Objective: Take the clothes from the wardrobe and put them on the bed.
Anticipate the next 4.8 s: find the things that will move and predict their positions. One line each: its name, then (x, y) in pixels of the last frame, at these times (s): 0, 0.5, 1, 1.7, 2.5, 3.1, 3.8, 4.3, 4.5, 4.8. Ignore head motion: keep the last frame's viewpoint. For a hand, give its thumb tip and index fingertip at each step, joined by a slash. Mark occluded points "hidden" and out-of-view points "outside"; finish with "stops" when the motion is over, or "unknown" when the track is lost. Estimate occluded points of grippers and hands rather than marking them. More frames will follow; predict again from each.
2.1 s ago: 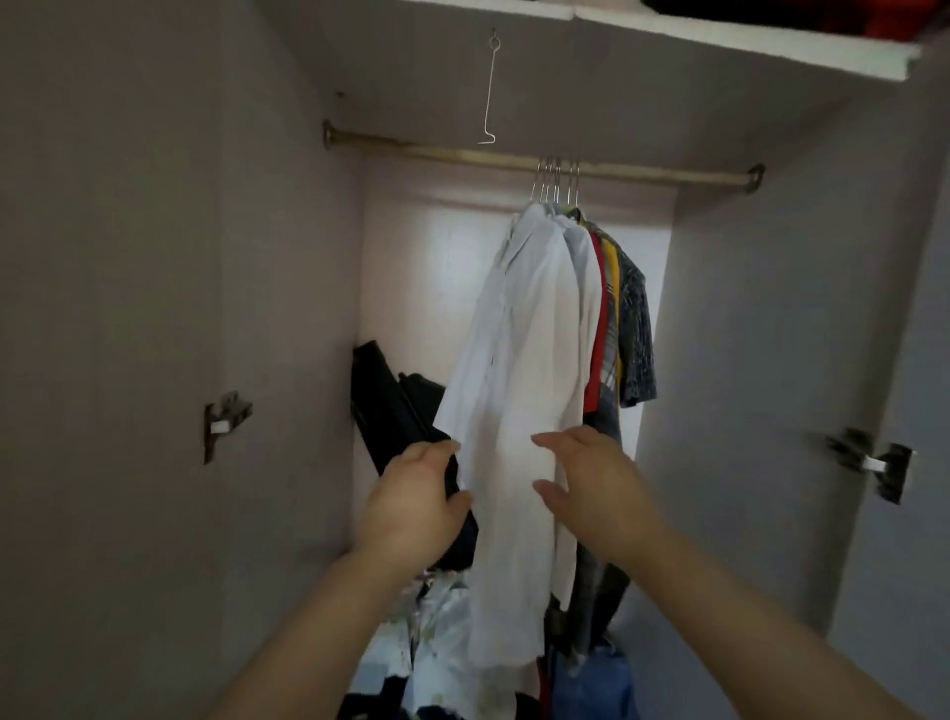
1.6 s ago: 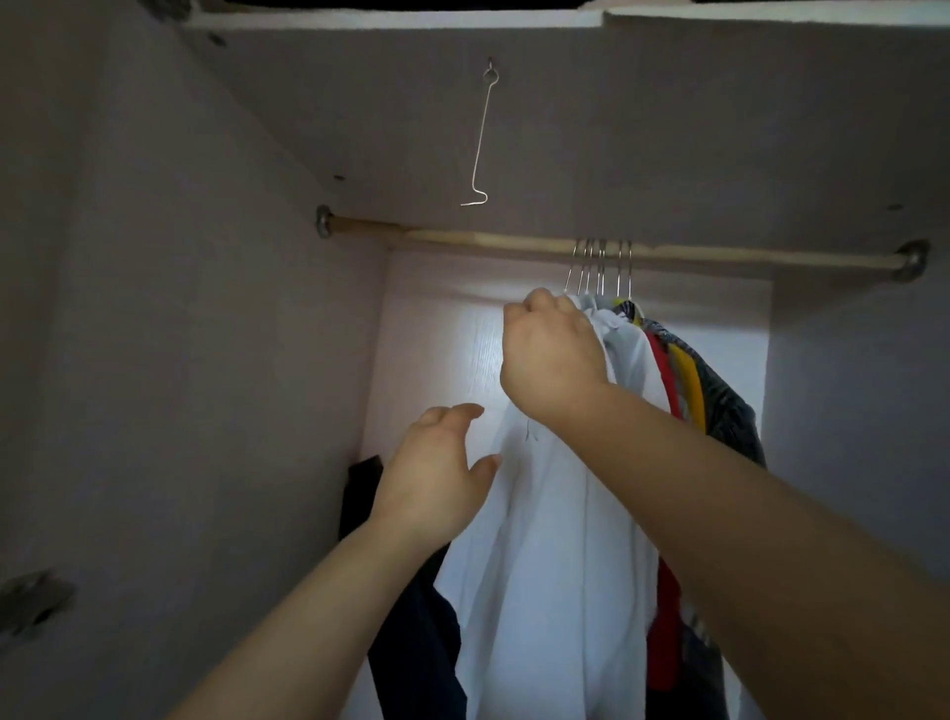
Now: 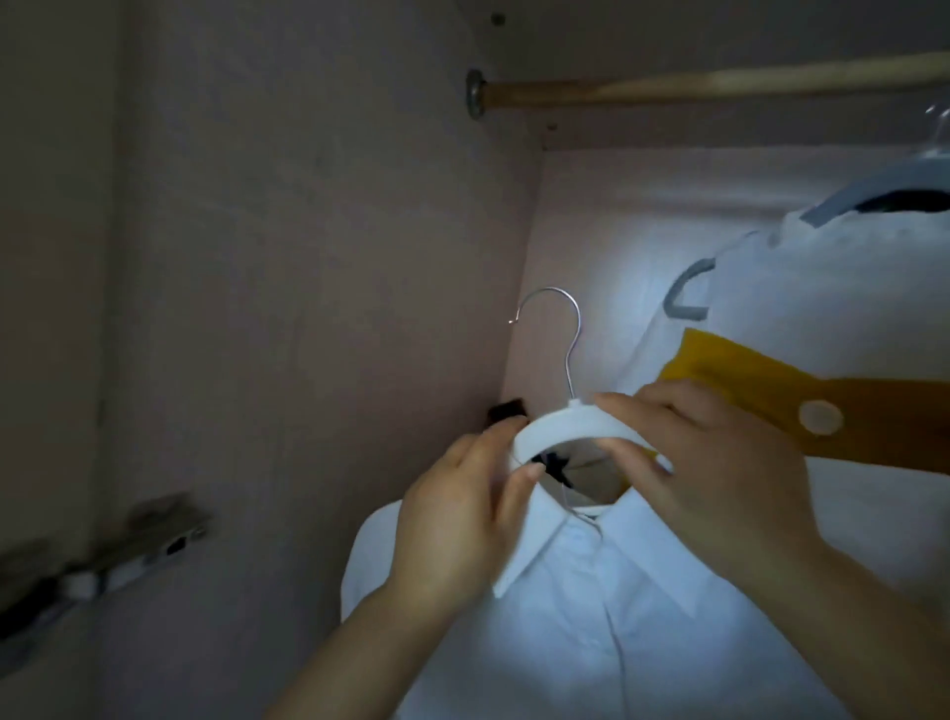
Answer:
plain white collared shirt on hanger: (579, 624) outside hidden hidden hidden hidden hidden hidden hidden hidden
right hand: (618, 426)/(601, 398) outside unknown

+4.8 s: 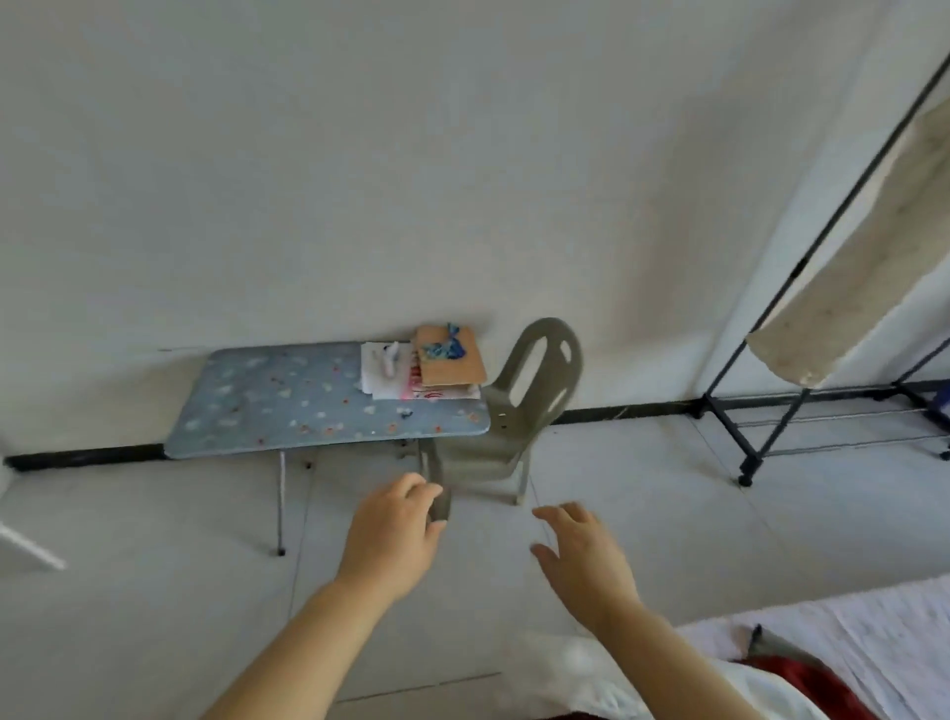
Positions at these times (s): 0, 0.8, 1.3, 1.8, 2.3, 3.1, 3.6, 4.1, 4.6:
left hand: (445, 512)/(443, 478) outside outside outside unknown
right hand: (530, 531)/(531, 495) outside outside outside unknown

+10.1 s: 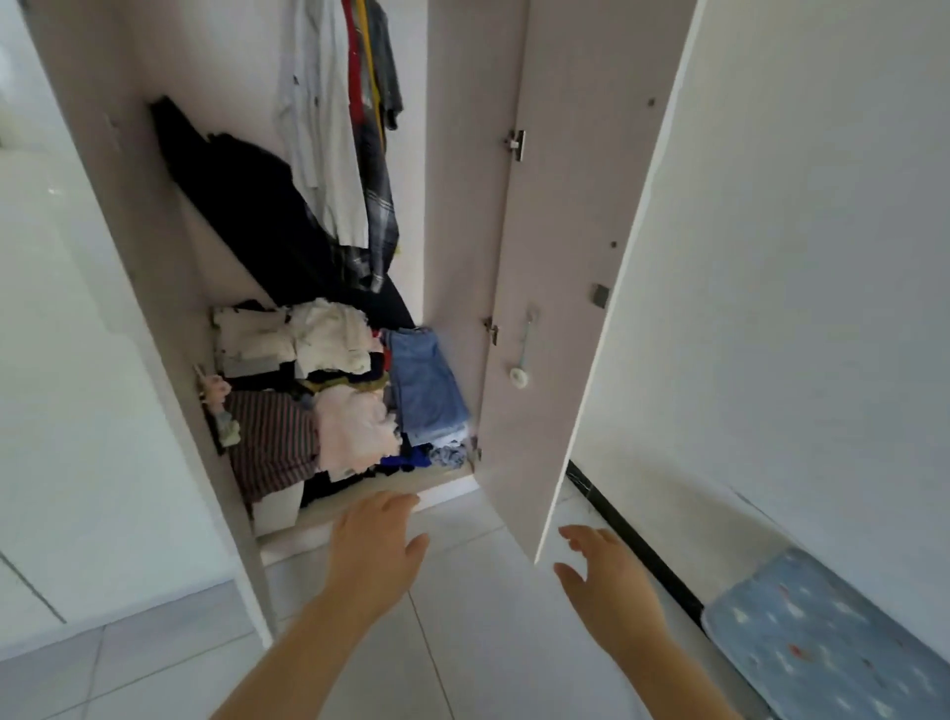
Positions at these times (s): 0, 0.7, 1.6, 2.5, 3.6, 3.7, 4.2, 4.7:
white shirt with black lettering on hanger: (324, 126) (324, 126) (324, 126) (326, 70) (257, 238) (261, 261) (338, 400) (466, 678)
left hand: (428, 521)/(420, 480) (345, 336)/(332, 320) (303, 59)/(285, 35) (272, 46)/(265, 22) (232, 177)/(212, 163) (241, 202)/(219, 188) (372, 382)/(355, 404) outside
right hand: (555, 556)/(556, 517) (423, 335)/(419, 317) (294, 22)/outside outside (233, 155)/(223, 144) (236, 178)/(223, 168) (304, 319)/(279, 323) (404, 717)/outside

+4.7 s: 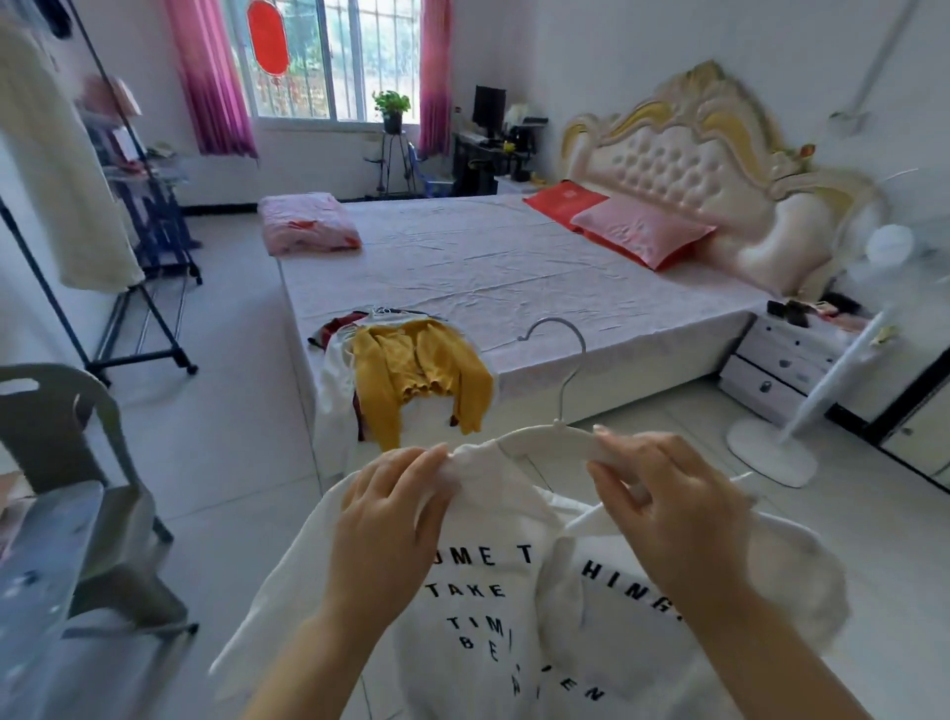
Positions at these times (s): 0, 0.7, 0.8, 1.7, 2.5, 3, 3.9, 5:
white shirt with black lettering on hanger: (527, 609) (464, 344) (454, 334) (406, 296) (423, 375) stops
left hand: (446, 489)/(441, 452) (411, 318)/(403, 292) (404, 306)/(396, 282) (373, 250)/(364, 238) (328, 264)/(312, 256) (287, 353)/(250, 352) outside unknown
right hand: (598, 457)/(600, 434) (471, 260)/(471, 258) (457, 256)/(459, 250) (408, 242)/(407, 238) (360, 268)/(350, 266) (289, 313)/(262, 309) outside unknown

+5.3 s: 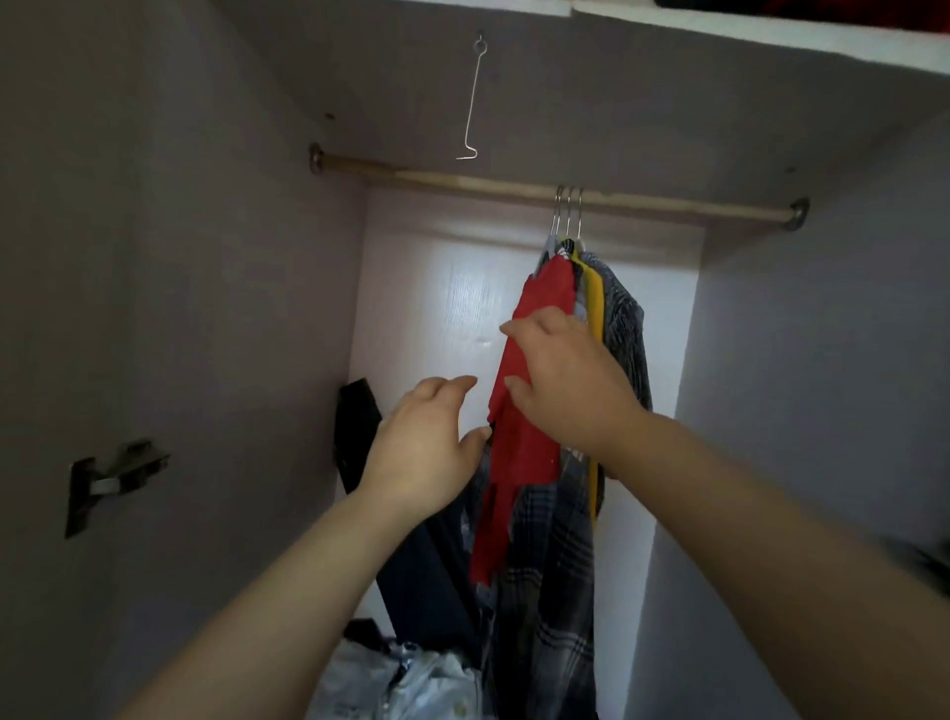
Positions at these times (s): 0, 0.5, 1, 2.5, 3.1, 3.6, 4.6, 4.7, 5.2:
red sweater on gray hanger: (525, 430) (525, 430) (542, 365) outside hidden hidden hidden hidden hidden
left hand: (489, 418)/(474, 362) (476, 355)/(468, 315) (469, 342)/(467, 308) outside unknown
right hand: (505, 372)/(502, 317) (518, 286)/(507, 240) (575, 269)/(584, 244) outside unknown

